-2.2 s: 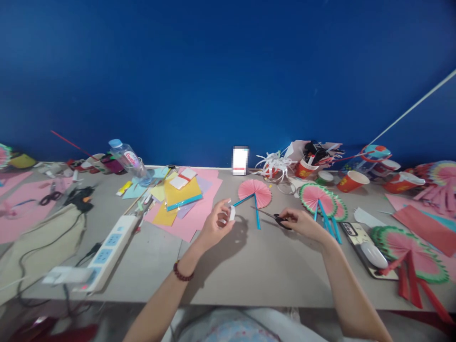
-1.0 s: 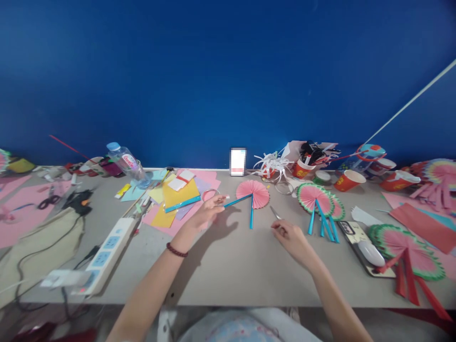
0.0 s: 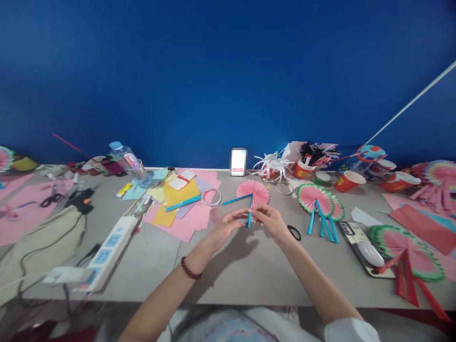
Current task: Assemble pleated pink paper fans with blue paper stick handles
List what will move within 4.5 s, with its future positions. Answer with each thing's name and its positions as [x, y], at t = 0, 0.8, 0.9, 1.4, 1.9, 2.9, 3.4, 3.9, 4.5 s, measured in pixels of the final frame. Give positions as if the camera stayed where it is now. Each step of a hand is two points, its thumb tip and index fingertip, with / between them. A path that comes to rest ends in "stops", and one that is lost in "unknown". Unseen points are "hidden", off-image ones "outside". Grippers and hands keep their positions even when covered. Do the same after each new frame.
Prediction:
pink pleated paper fan with blue handles: [252, 196] [252, 196] [252, 198] [251, 214] [251, 216] [251, 216] [247, 206] stops
left hand: [244, 224]/[251, 211] [243, 214]/[250, 211] [239, 214]/[248, 208] [230, 223]/[236, 223] [231, 224]/[235, 223] [240, 220]/[244, 220] [237, 214]/[242, 209] [242, 216]/[243, 217] [241, 214]/[244, 214]
right hand: [251, 211]/[253, 213] [264, 200]/[265, 203] [262, 201]/[263, 202] [252, 216]/[251, 218] [251, 216]/[250, 219] [251, 214]/[250, 217] [256, 208]/[255, 209] [250, 211]/[249, 213] [250, 212]/[248, 213]

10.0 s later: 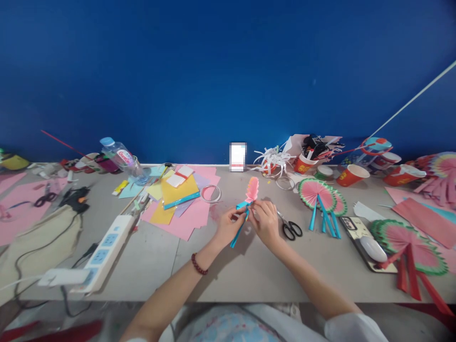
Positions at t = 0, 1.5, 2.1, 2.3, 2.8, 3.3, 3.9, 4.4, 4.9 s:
pink pleated paper fan with blue handles: [250, 200] [244, 205] [243, 208] [243, 207] [245, 208] [247, 212] stops
left hand: [246, 214]/[247, 210] [236, 213]/[241, 212] [237, 216]/[241, 210] [238, 215]/[242, 211] [239, 215]/[241, 210] [236, 216]/[242, 215] [236, 216]/[239, 219] stops
right hand: [251, 209]/[248, 209] [280, 155]/[278, 156] [245, 203]/[239, 203] [245, 209]/[238, 208] [249, 209]/[241, 205] [243, 211]/[241, 212] [244, 212]/[240, 214] stops

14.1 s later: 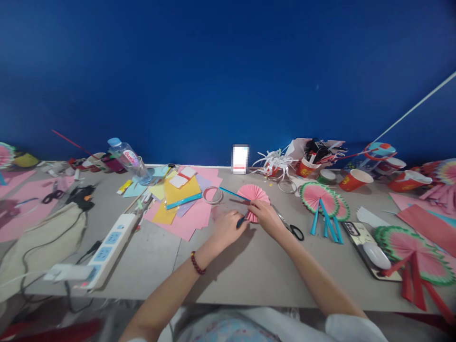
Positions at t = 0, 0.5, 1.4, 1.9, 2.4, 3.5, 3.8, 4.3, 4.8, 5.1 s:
black-handled scissors: [289, 226] [289, 226] [289, 226] [289, 226] [285, 227] [290, 218] [270, 215] [265, 214] stops
roll of white tape: [212, 195] [213, 195] [216, 196] [220, 197] [223, 199] [227, 202] [229, 205] [231, 207] [235, 209] [236, 210]
left hand: [245, 219]/[243, 221] [213, 206]/[219, 199] [218, 199]/[222, 193] [223, 199]/[224, 193] [227, 201]/[227, 197] [231, 205]/[230, 195] [233, 206]/[232, 197] [235, 209]/[235, 199] [238, 213]/[240, 202] [239, 214]/[242, 203]
right hand: [252, 210]/[246, 210] [256, 207]/[248, 208] [253, 207]/[256, 196] [260, 204]/[252, 196] [285, 211]/[280, 208] [297, 227]/[299, 223] [278, 220]/[277, 210] [273, 220]/[269, 211] [271, 217]/[266, 210] [271, 216]/[265, 211]

